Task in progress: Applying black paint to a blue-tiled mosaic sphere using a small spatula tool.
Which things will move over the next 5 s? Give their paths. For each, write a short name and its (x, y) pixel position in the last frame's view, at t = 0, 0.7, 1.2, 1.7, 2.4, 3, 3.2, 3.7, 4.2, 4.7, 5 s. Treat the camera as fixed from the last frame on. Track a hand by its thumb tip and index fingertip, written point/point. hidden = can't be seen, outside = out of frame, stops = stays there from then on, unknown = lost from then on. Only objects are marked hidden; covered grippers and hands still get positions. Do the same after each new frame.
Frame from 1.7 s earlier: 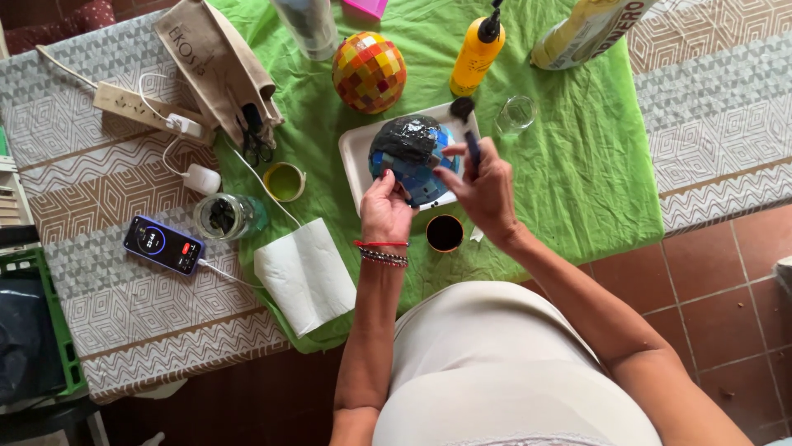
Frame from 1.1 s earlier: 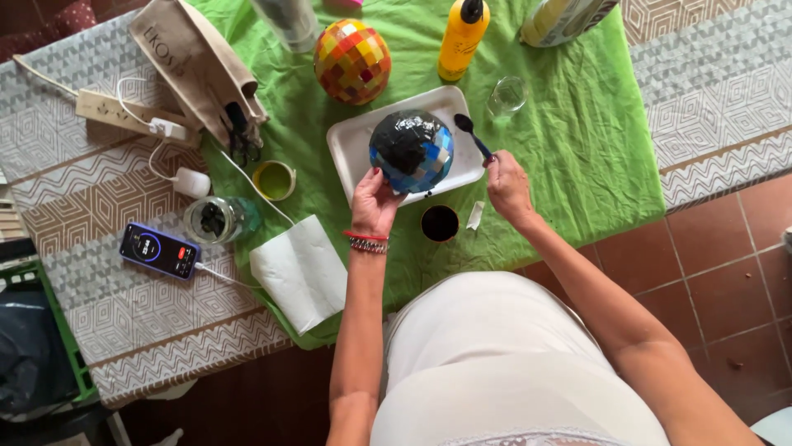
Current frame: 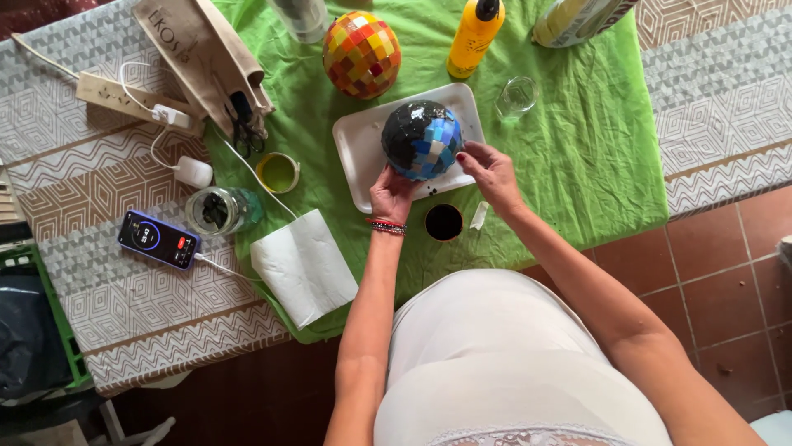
blue mosaic sphere partly coated in black: (422, 140) (424, 140) (424, 141) (425, 140) (418, 141) (414, 144) (414, 145) (402, 146) stops
left hand: (392, 166)/(393, 153) (392, 161)/(394, 154) (388, 163)/(389, 160) (391, 164)/(389, 165) (395, 190)/(376, 172) (410, 208)/(371, 189) (416, 199)/(397, 176) (401, 197)/(393, 167) stops
right hand: (459, 159)/(463, 145) (445, 167)/(461, 137) (445, 166)/(459, 135) (445, 160)/(457, 133) (431, 170)/(451, 142) (422, 173)/(449, 140) (423, 174)/(447, 142) (421, 172)/(445, 144) (425, 172)/(444, 146) (420, 172)/(443, 146) (417, 171)/(445, 142)

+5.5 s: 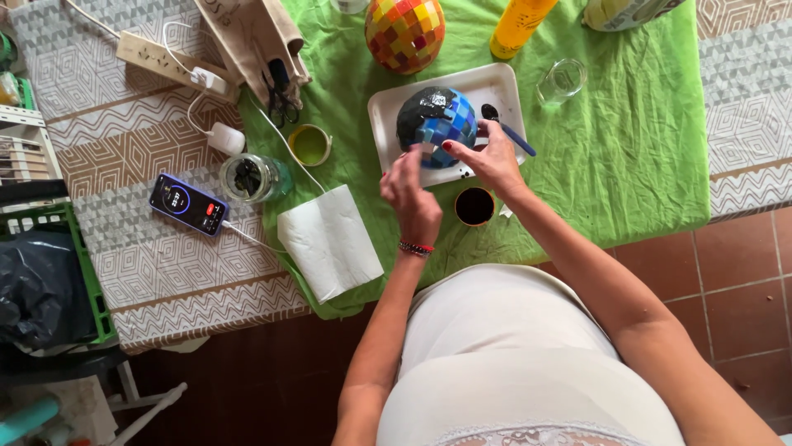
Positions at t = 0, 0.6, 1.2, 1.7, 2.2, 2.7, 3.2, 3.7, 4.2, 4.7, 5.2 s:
blue mosaic sphere partly coated in black: (437, 126) (446, 125) (446, 126) (450, 118) (441, 114) (451, 131) (451, 132) (446, 132) (434, 150) stops
left hand: (416, 187)/(412, 150) (391, 151)/(412, 138) (396, 144)/(413, 134) (404, 135)/(442, 118) (428, 152)/(426, 145) (455, 182)/(444, 161) (456, 182)/(445, 161) (445, 185)/(433, 160) (427, 189)/(424, 165) stops
right hand: (444, 144)/(474, 123) (463, 131)/(476, 127) (467, 132)/(480, 128) (497, 117)/(488, 122) (499, 135)/(506, 115) (474, 152)/(477, 130) (481, 148)/(478, 137) (498, 133)/(492, 127) outside outside outside

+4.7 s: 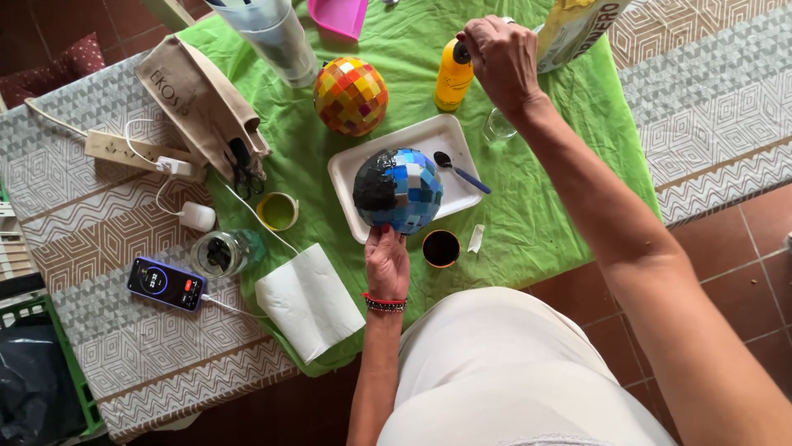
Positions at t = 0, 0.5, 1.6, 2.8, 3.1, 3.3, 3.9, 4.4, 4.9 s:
left hand: (390, 230)/(387, 209) (391, 230)/(388, 209) (388, 227)/(384, 204) (394, 220)/(382, 203) (397, 220)/(381, 203) (400, 220)/(382, 202) (401, 223)/(385, 201) (404, 225)/(388, 200) (414, 226)/(390, 190)
right hand: (463, 30)/(471, 35) (475, 22)/(472, 27) (474, 14)/(479, 30) (414, 203)/(408, 182) (411, 204)/(406, 183) (411, 202)/(411, 184) (417, 203)/(421, 191) (424, 199)/(429, 200) (424, 206)/(425, 208)

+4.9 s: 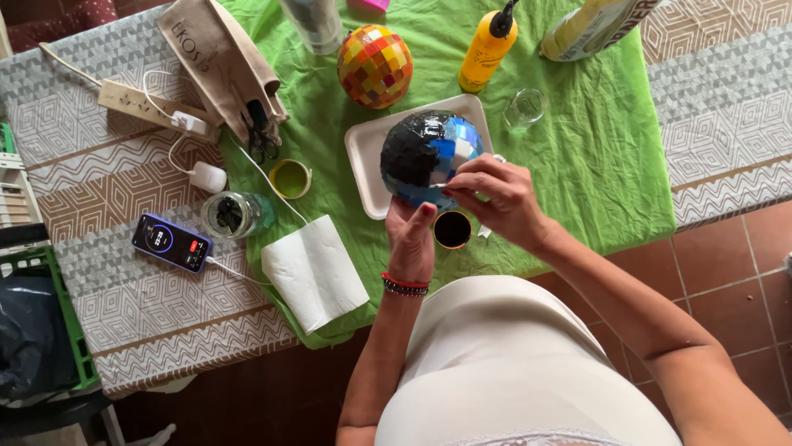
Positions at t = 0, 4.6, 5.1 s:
blue mosaic sphere partly coated in black: (432, 160) (398, 135) (394, 139)
left hand: (435, 203)/(411, 167) (389, 138)/(383, 130) (381, 140)/(378, 135)

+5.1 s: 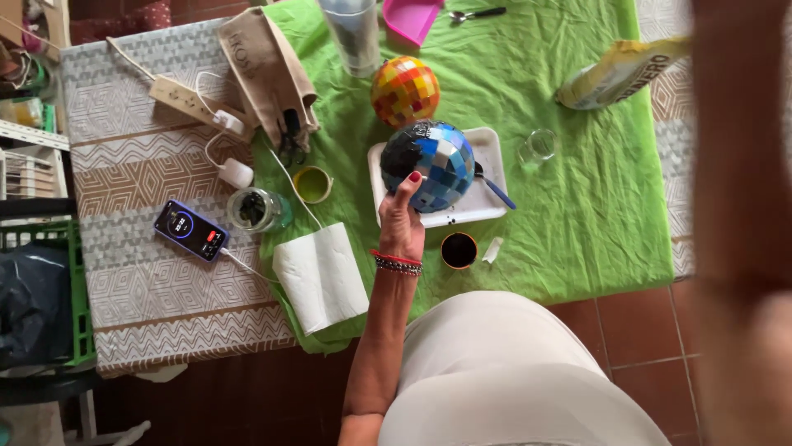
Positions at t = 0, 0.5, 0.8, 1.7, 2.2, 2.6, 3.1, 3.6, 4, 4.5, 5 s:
blue mosaic sphere partly coated in black: (428, 166) (447, 173) (445, 173) (442, 174) (436, 169) (445, 174) (449, 176) (448, 174) (449, 176) stops
yellow glue bottle with black nozzle: hidden (546, 67) (527, 86) (535, 66) (562, 29) (556, 83) (522, 83) (519, 78) (513, 80) (501, 87) (505, 90)
left hand: (418, 165)/(413, 162) (431, 190)/(433, 170) (428, 195)/(432, 171) (426, 193)/(429, 170) (424, 188)/(421, 168) (428, 190)/(431, 173) (432, 190)/(437, 173) stops

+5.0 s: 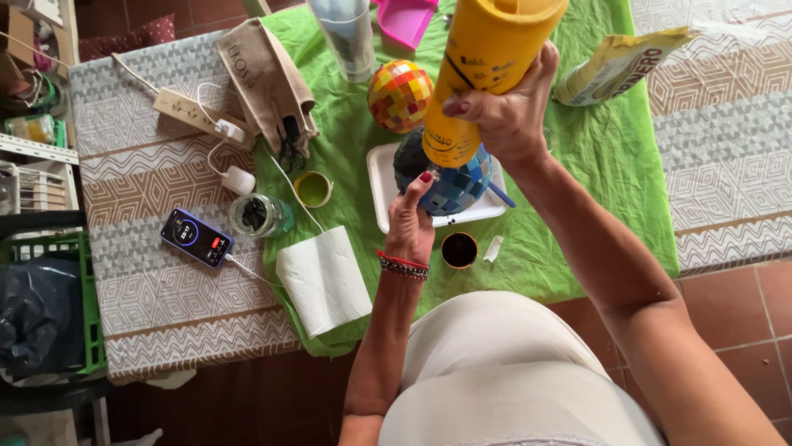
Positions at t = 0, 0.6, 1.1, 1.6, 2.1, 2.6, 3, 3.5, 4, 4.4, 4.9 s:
blue mosaic sphere partly coated in black: (443, 167) (444, 170) (440, 167) (440, 170) (439, 168) (437, 172) (431, 173) (430, 176) (425, 179) (419, 178) (419, 175)
yellow glue bottle with black nozzle: (483, 68) (461, 76) (517, 65) (552, 78) (546, 87) (531, 93) (531, 88) (518, 83) (506, 93) (507, 92) (510, 86)
left hand: (426, 180)/(432, 167) (427, 181)/(432, 170) (424, 180)/(430, 170) (423, 180)/(431, 171) (424, 178)/(431, 172) (423, 179)/(428, 180) (427, 185)/(418, 174) (425, 190)/(417, 178) (414, 189)/(415, 182) (409, 186)/(408, 185) (412, 177)/(406, 180)
right hand: (447, 106)/(501, 40) (419, 140)/(438, 64) (518, 54)/(542, 33) (599, 37)/(578, 37) (595, 51)/(573, 51) (582, 68)/(540, 71) (580, 76)/(535, 74) (541, 78)/(505, 79) (514, 86)/(497, 91) (513, 89)/(484, 101) (514, 127)/(492, 145)

